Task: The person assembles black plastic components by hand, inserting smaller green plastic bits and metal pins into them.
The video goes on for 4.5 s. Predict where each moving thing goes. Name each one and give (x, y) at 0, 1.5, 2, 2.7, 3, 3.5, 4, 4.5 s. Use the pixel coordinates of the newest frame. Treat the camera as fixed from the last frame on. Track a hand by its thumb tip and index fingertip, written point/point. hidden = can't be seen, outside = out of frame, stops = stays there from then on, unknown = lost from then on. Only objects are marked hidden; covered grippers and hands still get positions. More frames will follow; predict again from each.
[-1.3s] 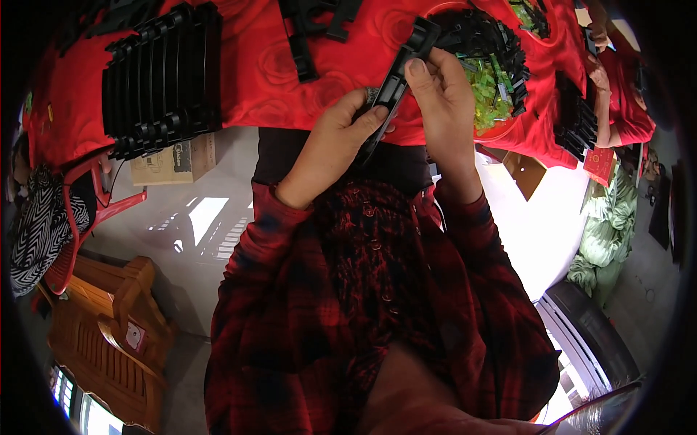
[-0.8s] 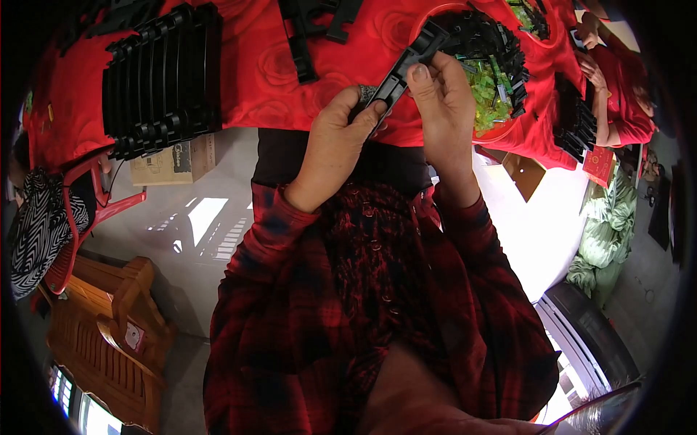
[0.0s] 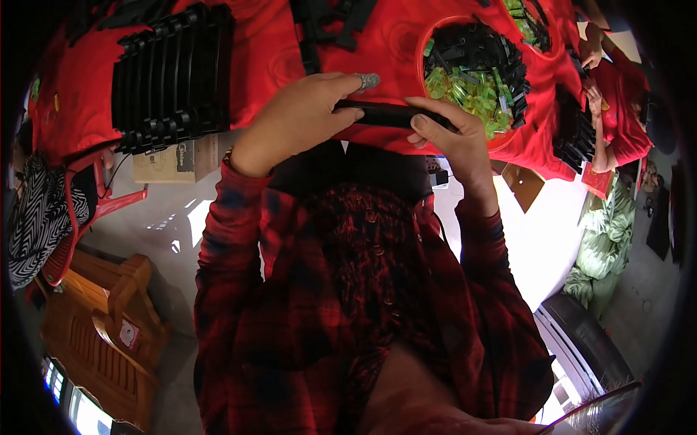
long black plastic handle piece: (387, 114) (337, 71) (367, 86) (367, 90) (367, 94) (365, 97) (371, 100) (372, 115)
left hand: (357, 115)/(363, 91) (343, 91)/(346, 94) (362, 109)/(358, 109) (362, 105)/(358, 116) (368, 109)/(364, 118) (364, 105)/(362, 113) (366, 118)/(373, 110) (318, 84)/(385, 100)
right hand: (413, 121)/(408, 105) (371, 128)/(372, 108) (408, 37)/(382, 25) (403, 45)/(379, 33) (402, 48)/(380, 36) (404, 53)/(386, 40) (412, 45)/(392, 39) (419, 45)/(399, 41)

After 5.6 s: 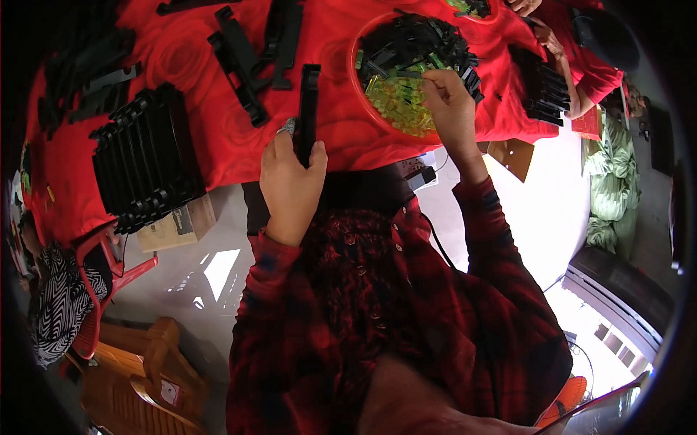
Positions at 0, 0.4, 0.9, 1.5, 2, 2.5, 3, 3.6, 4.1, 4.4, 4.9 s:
small translucent green plastic bit: hidden hidden hidden hidden (325, 119) (325, 115) (320, 107) (317, 108) (317, 109) (318, 103) (398, 84)
left hand: (316, 145)/(290, 130) (319, 135)/(295, 121) (289, 143)/(283, 138) (306, 155)/(288, 141) (329, 137)/(316, 135) (315, 138)/(304, 136) (314, 126)/(293, 120) (315, 127)/(296, 121) (316, 129)/(299, 121) (310, 152)/(291, 138) (315, 114)/(328, 101)
right hand: (427, 82)/(427, 74) (382, 76)/(382, 66) (371, 74)/(360, 67) (368, 61)/(366, 53) (328, 103)/(328, 99) (322, 110)/(319, 103) (325, 103)/(320, 96) (326, 102)/(318, 101) (328, 103)/(316, 102) (326, 98)/(321, 94) (405, 86)/(407, 80)

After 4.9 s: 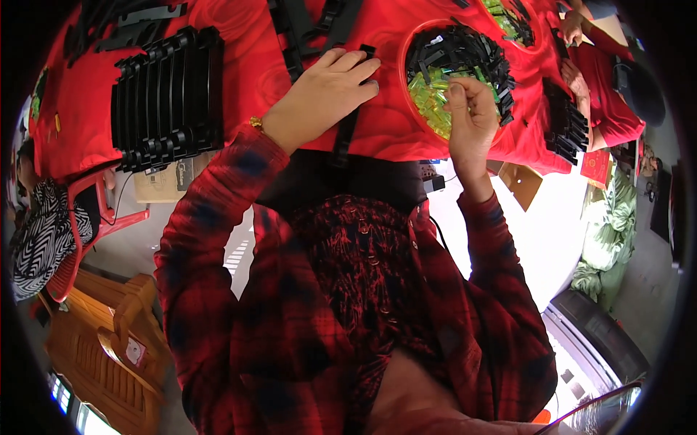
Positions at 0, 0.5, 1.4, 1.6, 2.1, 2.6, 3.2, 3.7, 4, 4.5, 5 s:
long black plastic handle piece: (352, 109) (375, 121) (337, 114) (337, 113) (336, 114) (335, 116) (334, 116) (332, 120) (332, 119) (338, 110) (368, 144)
small translucent green plastic bit: (443, 85) (454, 86) (355, 97) (355, 96) (354, 97) (353, 97) (347, 102) (334, 112) hidden hidden hidden
left hand: (357, 93)/(372, 83) (354, 118)/(364, 103) (333, 129)/(317, 117) (335, 128)/(316, 119) (335, 129)/(316, 121) (335, 130)/(316, 121) (336, 129)/(318, 116) (336, 130)/(318, 116) (335, 129)/(319, 115) (338, 136)/(310, 126) (359, 175)/(329, 142)
right hand: (449, 89)/(452, 84) (471, 90)/(469, 85) (360, 95)/(364, 91) (360, 94)/(364, 90) unknown

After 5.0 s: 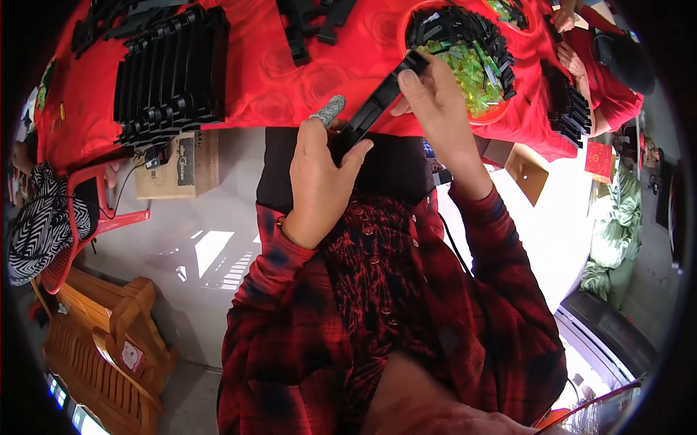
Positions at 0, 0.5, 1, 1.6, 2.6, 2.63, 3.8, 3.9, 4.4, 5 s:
long black plastic handle piece: (370, 111) (377, 160) (362, 150) (355, 148) (338, 120) (337, 118) (299, 108) (298, 108) (299, 109) (287, 104)
left hand: (363, 145)/(330, 111) (350, 155)/(380, 169) (349, 154)/(366, 152) (340, 153)/(356, 155) (319, 148)/(336, 141) (319, 149)/(335, 141) (296, 149)/(303, 135) (288, 149)/(302, 137) (277, 155)/(302, 148) (273, 148)/(292, 134)
right hand: (402, 72)/(405, 59) (395, 115)/(408, 89) (375, 175)/(373, 136) (365, 169)/(367, 140) (347, 139)/(351, 108) (346, 135)/(349, 104) (313, 136)/(312, 100) (314, 140)/(308, 103) (354, 105)/(336, 93) (286, 108)/(290, 93)

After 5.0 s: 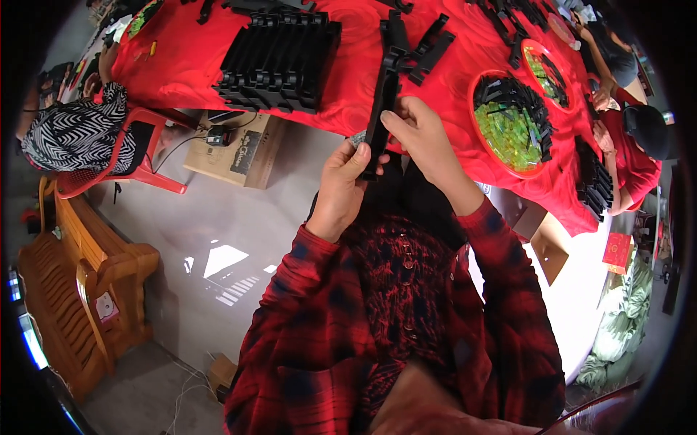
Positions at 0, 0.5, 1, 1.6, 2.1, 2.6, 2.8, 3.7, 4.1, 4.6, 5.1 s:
long black plastic handle piece: (382, 112) (344, 60) (340, 101) (353, 107) (364, 114) (384, 118) (394, 122) (394, 133) (389, 129) (387, 125) (381, 127)
left hand: (360, 142)/(377, 139) (332, 144)/(348, 144) (317, 135)/(353, 136) (326, 139)/(363, 145) (348, 146)/(373, 150) (349, 140)/(378, 163) (352, 143)/(379, 168) (367, 150)/(386, 156) (367, 149)/(381, 156) (366, 148)/(375, 152) (356, 143)/(359, 145)
right hand: (383, 113)/(384, 107) (344, 53)/(348, 61) (356, 93)/(349, 92) (370, 117)/(380, 91) (372, 138)/(372, 97) (433, 120)/(427, 93) (446, 120)/(439, 98) (399, 147)/(406, 104) (401, 139)/(419, 102) (387, 144)/(398, 118) (381, 142)/(392, 117)

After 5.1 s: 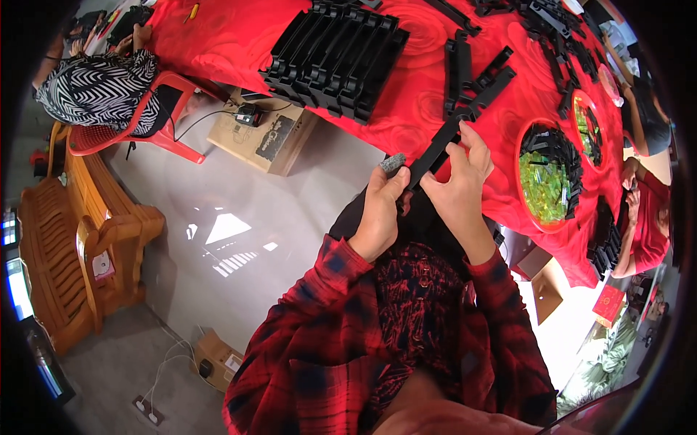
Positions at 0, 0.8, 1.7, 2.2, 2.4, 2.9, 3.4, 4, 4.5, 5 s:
long black plastic handle piece: (431, 156) (418, 110) (402, 72) (407, 59) (402, 65) (380, 80) (368, 120) (397, 70) (384, 71) (392, 73)
left hand: (404, 167)/(405, 168) (378, 157)/(392, 150) (406, 195)/(406, 192) (403, 196)/(402, 195) (402, 200)/(403, 196) (374, 169)/(386, 168) (349, 154)/(381, 159) (374, 161)/(385, 158) (378, 169)/(384, 161) (399, 175)/(402, 172)
right hand: (428, 171)/(446, 149) (425, 116)/(435, 95) (411, 69)/(415, 48) (411, 61)/(423, 48) (402, 66)/(418, 57) (392, 88)/(395, 63) (380, 137)/(383, 112) (406, 75)/(419, 62) (383, 75)/(399, 61) (412, 82)/(412, 72)

